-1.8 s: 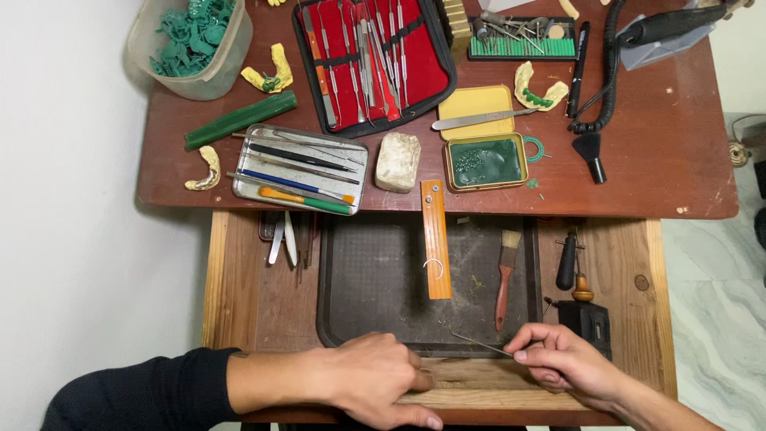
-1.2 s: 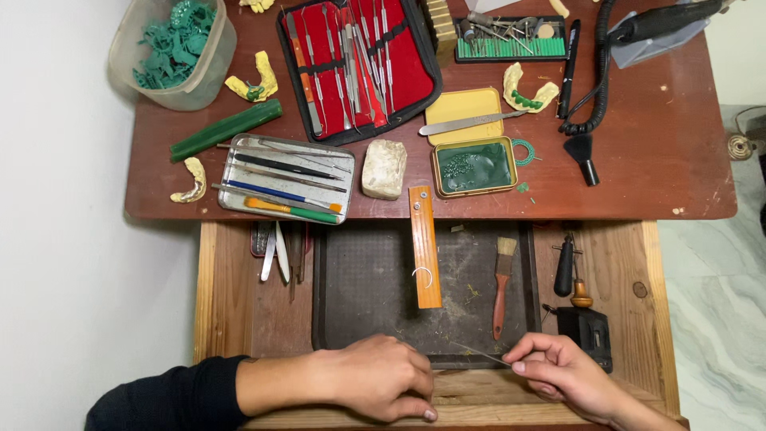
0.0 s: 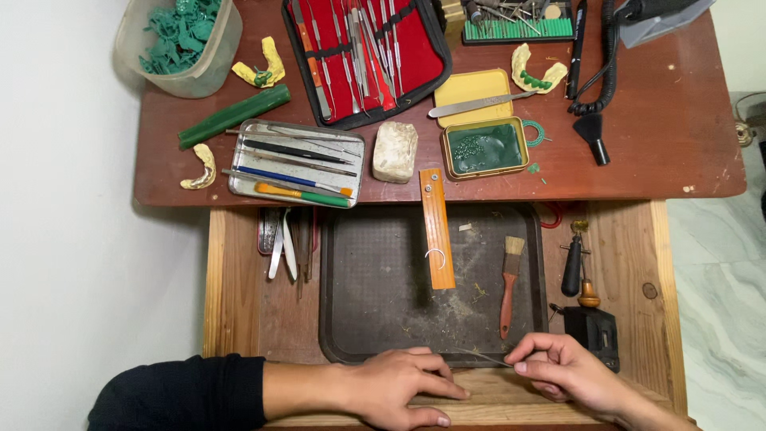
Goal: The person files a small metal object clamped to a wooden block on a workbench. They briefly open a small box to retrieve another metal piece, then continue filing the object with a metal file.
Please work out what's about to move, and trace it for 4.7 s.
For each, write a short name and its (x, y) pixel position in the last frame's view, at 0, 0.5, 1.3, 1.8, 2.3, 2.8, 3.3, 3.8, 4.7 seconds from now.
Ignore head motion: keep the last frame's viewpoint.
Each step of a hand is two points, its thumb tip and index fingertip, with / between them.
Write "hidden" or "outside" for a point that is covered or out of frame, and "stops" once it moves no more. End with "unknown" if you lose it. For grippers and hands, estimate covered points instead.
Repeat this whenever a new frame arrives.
flat metal file: (500, 363) (507, 346) (531, 328) (531, 315) (527, 312) (529, 319) (530, 258) (483, 265) (477, 259)
left hand: (445, 422)/(467, 398) outside/(476, 403) (406, 382)/(411, 348) (412, 391)/(418, 373) (418, 392)/(429, 378) (406, 371)/(428, 362) (436, 326)/(416, 259) (442, 277)/(440, 254) (439, 271)/(444, 250)
right hand: (516, 367)/(512, 369) (520, 350)/(515, 351) (547, 343)/(538, 337) (544, 329)/(537, 322) (542, 328)/(536, 319) (542, 335)/(534, 326) (557, 276)/(550, 265) (505, 272)/(498, 271) (499, 265)/(492, 266)

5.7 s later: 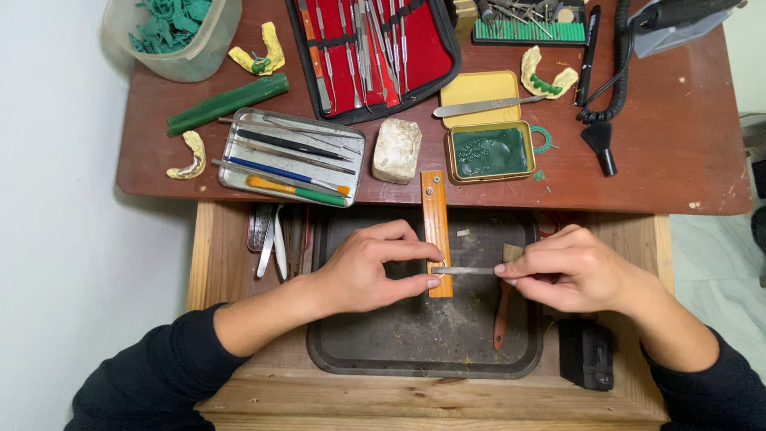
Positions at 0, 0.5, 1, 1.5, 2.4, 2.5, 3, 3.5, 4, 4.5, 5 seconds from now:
flat metal file: (488, 271) (495, 269) (475, 271) (493, 262) (490, 248) (490, 247) (490, 249) (489, 250) (498, 247) stops
left hand: (434, 283)/(441, 262) (440, 293)/(447, 261) (430, 281)/(442, 262) (434, 281)/(429, 250) (433, 273)/(434, 270) (435, 276)/(435, 271) (436, 279)/(435, 277) (430, 270)/(433, 272) (429, 269)/(435, 270) (432, 266)/(435, 264) (420, 272)/(436, 273)
right hand: (504, 276)/(498, 280) (517, 275)/(509, 276) (495, 276)/(487, 279) (509, 269)/(501, 270) (507, 254)/(500, 255) (505, 254)/(498, 253) (507, 255)/(499, 256) (508, 256)/(501, 257) (513, 256)/(506, 252) stops

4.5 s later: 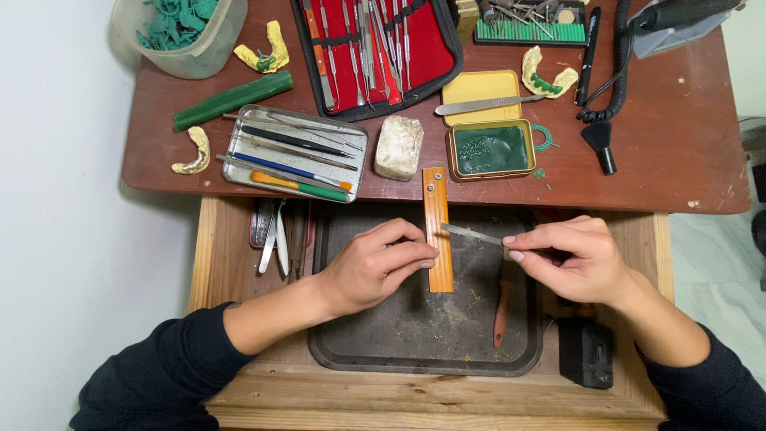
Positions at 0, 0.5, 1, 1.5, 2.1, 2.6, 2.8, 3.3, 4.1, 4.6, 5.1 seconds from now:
flat metal file: (497, 241) (500, 239) (499, 237) (499, 238) (494, 250) (480, 273) (464, 267) (464, 266) (478, 270) (483, 274) (491, 263)
left hand: (434, 259)/(436, 257) (421, 265)/(437, 266) (423, 267)/(431, 253) (428, 265)/(435, 261) (435, 275)/(441, 248) (437, 278)/(446, 256) (439, 276)/(450, 254) (438, 281)/(456, 251) (439, 280)/(450, 255) (441, 280)/(441, 259) (437, 289)/(440, 257)
right hand: (512, 248)/(504, 245) (513, 246)/(505, 243) (513, 243)/(507, 241) (513, 244)/(507, 242) (510, 257)/(502, 258) (503, 280)/(494, 280) (491, 277)/(476, 277) (489, 278)/(477, 275) (502, 281)/(491, 279) (507, 284)/(493, 276) (516, 274)/(505, 263)

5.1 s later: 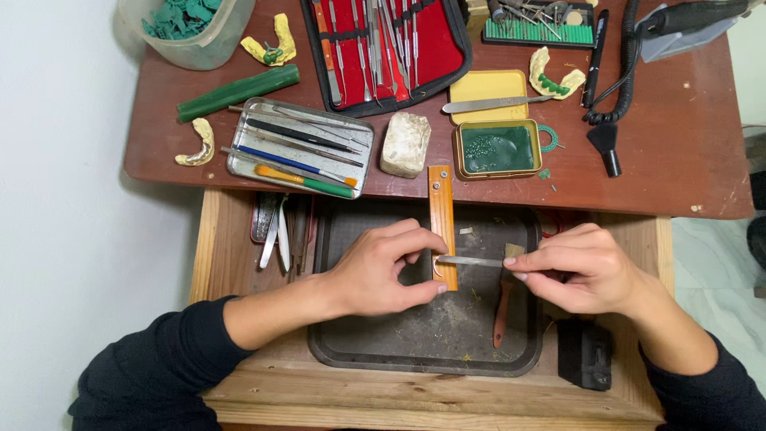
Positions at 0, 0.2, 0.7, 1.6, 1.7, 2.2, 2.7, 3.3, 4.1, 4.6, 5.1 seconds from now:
flat metal file: (496, 262) (487, 271) (475, 272) (502, 260) (499, 262) (475, 269) (477, 280) (481, 277) (486, 272) (504, 267) (480, 277)
right hand: (521, 273)/(509, 262) (512, 281)/(498, 270) (502, 284)/(488, 281) (527, 273)/(518, 260) (525, 275)/(515, 262) (496, 278)/(489, 276) (499, 288)/(490, 290) (501, 283)/(493, 285) (511, 279)/(497, 272) (525, 273)/(516, 268) (500, 286)/(492, 286)

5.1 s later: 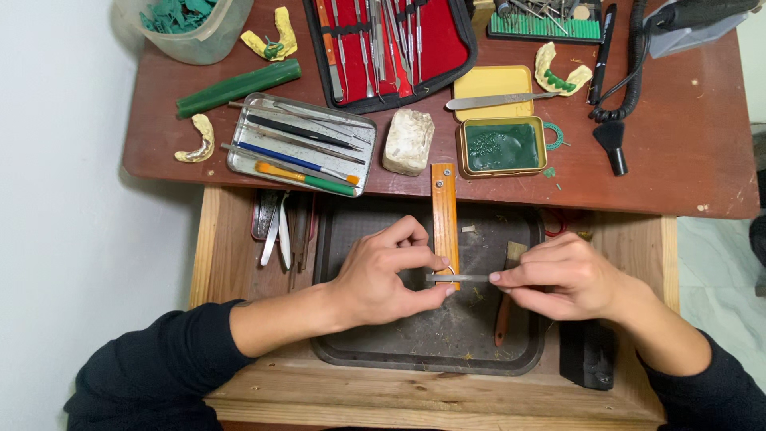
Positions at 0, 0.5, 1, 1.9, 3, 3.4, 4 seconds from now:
flat metal file: (483, 278) (488, 274) (483, 272) (475, 272) (509, 265) (485, 277) (489, 280)
right hand: (503, 286)/(496, 286) (506, 276)/(502, 280) (502, 276)/(496, 280) (492, 274)/(487, 279) (523, 269)/(519, 269) (503, 279)/(497, 281) (509, 281)/(502, 285)

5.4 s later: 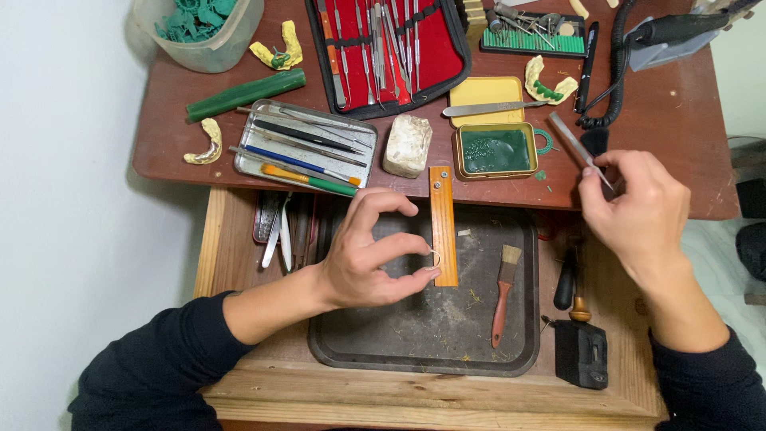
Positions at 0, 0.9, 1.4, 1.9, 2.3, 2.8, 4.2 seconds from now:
small curved silver piece: (434, 259) (429, 229) (432, 232) (435, 233) (429, 228) hidden hidden
small white square box: (517, 2) outside outside (486, 163) (466, 236) (472, 235) (486, 245)
left hand: (441, 265)/(423, 249) (431, 240)/(422, 217) (430, 242)/(424, 222) (436, 244)/(425, 218) (430, 249)/(420, 223) (442, 242)/(431, 248) (458, 234)/(445, 253)
right hand: (595, 170)/(601, 164) outside outside (550, 168)/(526, 174) (516, 240)/(493, 237) (509, 241)/(490, 239) (513, 256)/(496, 252)

